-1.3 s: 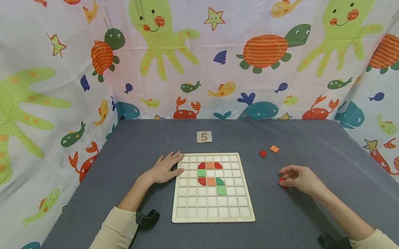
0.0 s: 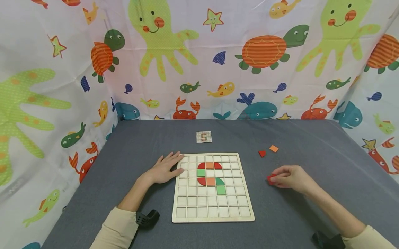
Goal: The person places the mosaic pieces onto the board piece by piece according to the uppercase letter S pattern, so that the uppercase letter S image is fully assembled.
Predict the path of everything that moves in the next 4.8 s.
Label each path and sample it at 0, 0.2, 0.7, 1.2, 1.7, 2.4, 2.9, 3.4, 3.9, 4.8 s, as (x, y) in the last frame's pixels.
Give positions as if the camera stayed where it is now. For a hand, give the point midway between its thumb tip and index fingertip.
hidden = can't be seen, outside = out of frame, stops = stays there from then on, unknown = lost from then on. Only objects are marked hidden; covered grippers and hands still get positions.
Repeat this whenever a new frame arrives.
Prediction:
red quarter-circle mosaic piece: (271, 178) (267, 180) (258, 182) (250, 185) (243, 189) (233, 197) (228, 199) (225, 199) (222, 200) (222, 200)
right hand: (270, 178) (268, 178) (259, 180) (251, 182) (244, 186) (235, 194) (230, 196) (227, 195) (226, 195) (239, 179)

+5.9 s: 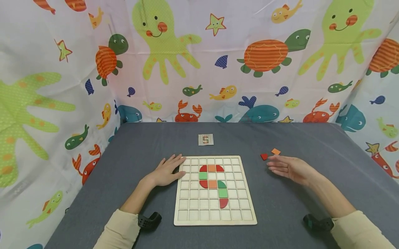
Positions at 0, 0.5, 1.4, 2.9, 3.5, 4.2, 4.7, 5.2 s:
orange square mosaic piece: (276, 151) (276, 151) (276, 151) (275, 152) (277, 154) (276, 153) (274, 153) (266, 155)
right hand: (271, 157) (276, 150) (279, 146) (273, 150) (275, 152) (275, 152) (273, 151) (265, 152)

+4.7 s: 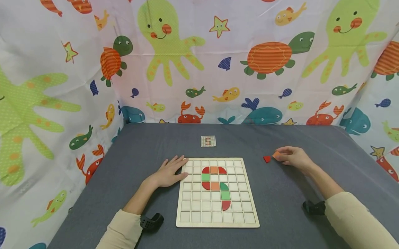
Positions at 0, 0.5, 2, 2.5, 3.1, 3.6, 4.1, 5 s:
orange square mosaic piece: (277, 156) (269, 157) (244, 170) (236, 178) (231, 183) (225, 189) (219, 195) (217, 203)
right hand: (276, 153) (268, 154) (244, 167) (236, 175) (230, 182) (225, 187) (218, 193) (216, 201)

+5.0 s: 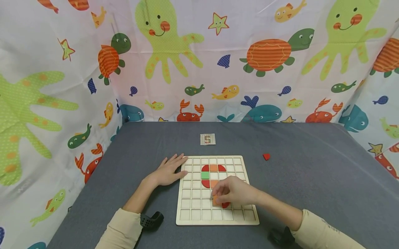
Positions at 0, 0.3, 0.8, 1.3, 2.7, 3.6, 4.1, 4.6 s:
right hand: (216, 199) (215, 200) (216, 200) (216, 199) (236, 164) (261, 154) (273, 151) (273, 152)

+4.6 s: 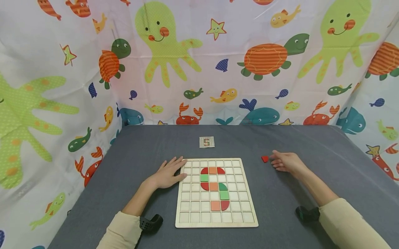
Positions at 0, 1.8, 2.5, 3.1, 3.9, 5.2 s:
red quarter-circle mosaic piece: (265, 159) (263, 157) (260, 159) (254, 162) (241, 167) (222, 172)
right hand: (271, 154) (261, 158) (258, 158) (253, 159) (240, 166) (223, 173)

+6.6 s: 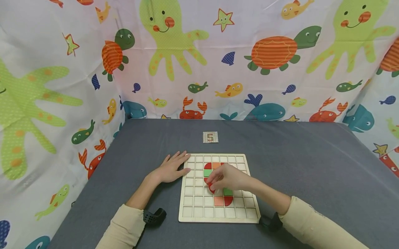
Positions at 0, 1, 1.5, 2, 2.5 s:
red quarter-circle mosaic piece: (211, 187) (208, 198) (208, 200) stops
right hand: (211, 186) (208, 197) (209, 198) (208, 197) (210, 164)

